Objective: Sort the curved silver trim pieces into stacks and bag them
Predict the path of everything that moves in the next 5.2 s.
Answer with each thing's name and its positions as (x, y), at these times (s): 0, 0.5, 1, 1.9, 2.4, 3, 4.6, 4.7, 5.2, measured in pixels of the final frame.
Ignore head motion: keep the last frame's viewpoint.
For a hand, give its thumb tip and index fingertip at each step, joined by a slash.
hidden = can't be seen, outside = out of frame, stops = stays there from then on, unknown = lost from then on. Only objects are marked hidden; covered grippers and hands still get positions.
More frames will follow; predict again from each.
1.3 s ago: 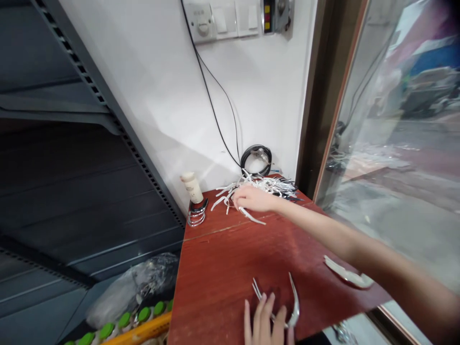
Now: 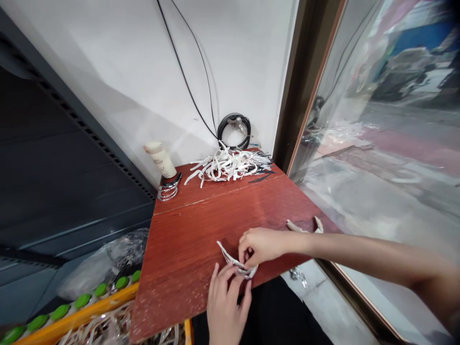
curved silver trim piece: (237, 264) (237, 258) (238, 245) hidden hidden (239, 255) hidden hidden hidden
curved silver trim piece: hidden hidden hidden (194, 173) (189, 183) (251, 235) hidden hidden hidden
curved silver trim piece: hidden hidden hidden hidden hidden hidden (188, 183) (183, 189) (243, 229)
right hand: (245, 269)/(241, 267) (244, 258)/(243, 260) (244, 243)/(243, 248) (197, 188)/(196, 191) (197, 187)/(195, 188) (247, 245)/(244, 243) (198, 182)/(197, 184) (197, 187)/(195, 189) (226, 220)/(227, 212)

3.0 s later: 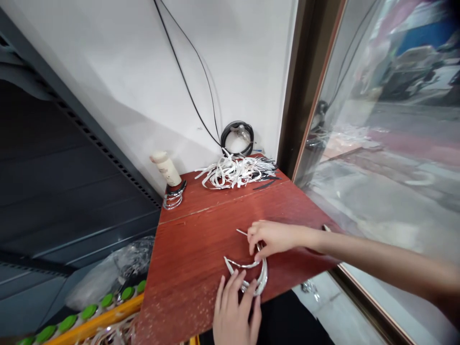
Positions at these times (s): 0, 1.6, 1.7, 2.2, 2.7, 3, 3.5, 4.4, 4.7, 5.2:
curved silver trim piece: hidden (193, 191) (188, 197) (249, 239) (238, 256) (240, 270) hidden hidden hidden hidden
right hand: (254, 256)/(250, 253) (203, 190)/(202, 192) (201, 195)/(200, 197) (232, 229)/(232, 220) (240, 254)/(242, 255) (248, 273)/(250, 271) (251, 279)/(250, 280) (256, 274)/(257, 279) (252, 271)/(254, 273) (215, 188)/(215, 188)

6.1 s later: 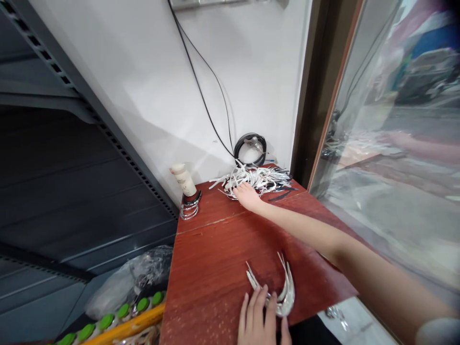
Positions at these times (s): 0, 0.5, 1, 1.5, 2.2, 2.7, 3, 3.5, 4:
stack of curved silver trim pieces: (283, 308) (283, 308) (283, 308) (283, 308) (279, 298) (277, 299) (277, 301) (281, 304) (281, 304)
curved silver trim piece: hidden (220, 193) (258, 241) (258, 263) (271, 286) (271, 287) (271, 283) hidden hidden
right hand: (238, 192)/(236, 194) (233, 185)/(230, 190) (239, 227)/(235, 220) (266, 263)/(262, 265) (279, 285)/(277, 289) (279, 294)/(282, 296) (279, 291)/(281, 293) (249, 223)/(248, 219) (236, 193)/(236, 194)

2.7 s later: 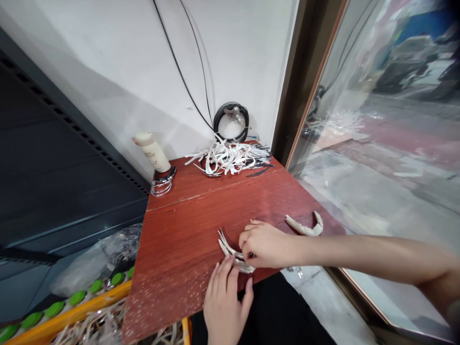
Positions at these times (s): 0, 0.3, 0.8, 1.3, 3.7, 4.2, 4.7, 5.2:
curved silver trim piece: hidden hidden hidden hidden (203, 176) (192, 181) (246, 204) (245, 204)
right hand: (245, 262)/(248, 263) (245, 259)/(247, 261) (222, 199)/(221, 196) (212, 170)/(212, 171) (206, 182)/(202, 183) (202, 180)/(196, 177) (242, 191)/(237, 190) (252, 205)/(249, 206)

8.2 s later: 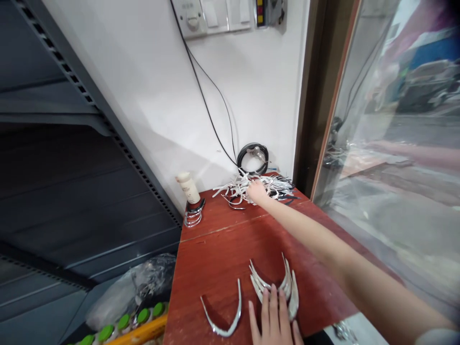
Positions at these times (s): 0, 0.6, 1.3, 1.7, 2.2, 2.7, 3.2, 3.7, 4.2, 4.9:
curved silver trim piece: hidden (256, 213) (283, 248) (272, 244) (271, 278) (268, 269) (270, 264) stops
left hand: (297, 315)/(283, 291) (295, 316)/(284, 290) (296, 319)/(287, 291) (296, 319)/(287, 290) (296, 317)/(287, 290) (296, 319)/(287, 291) (294, 320)/(286, 298) (290, 323)/(284, 305) (290, 323)/(286, 302) (288, 324)/(283, 308)
right hand: (244, 194)/(247, 192) (258, 203)/(256, 201) (277, 240)/(272, 240) (279, 246)/(279, 245) (272, 274)/(270, 274) (274, 270)/(274, 274) (277, 281)/(275, 280) (280, 289)/(278, 288) (279, 283)/(280, 285) (281, 289)/(281, 287)

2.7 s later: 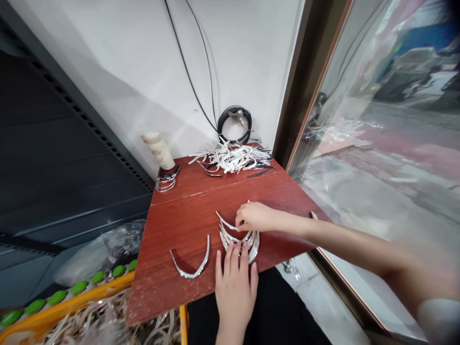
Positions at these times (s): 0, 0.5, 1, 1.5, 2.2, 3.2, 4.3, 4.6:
stack of curved silver trim pieces: (241, 249) (242, 250) (242, 252) (241, 250) (240, 248) (237, 245) (239, 244) (237, 238)
left hand: (252, 263)/(248, 244) (251, 264)/(246, 249) (248, 267)/(244, 254) (247, 266)/(246, 252) (245, 267)/(242, 256) (239, 276)/(241, 261) (239, 268)/(227, 253) (237, 260)/(227, 244)
right hand: (240, 228)/(239, 231) (241, 237)/(240, 236) (242, 243)/(241, 242) (243, 238)/(243, 240) (243, 242)/(244, 241) (244, 260)/(245, 259) (248, 257)/(243, 241) (242, 255)/(233, 225)

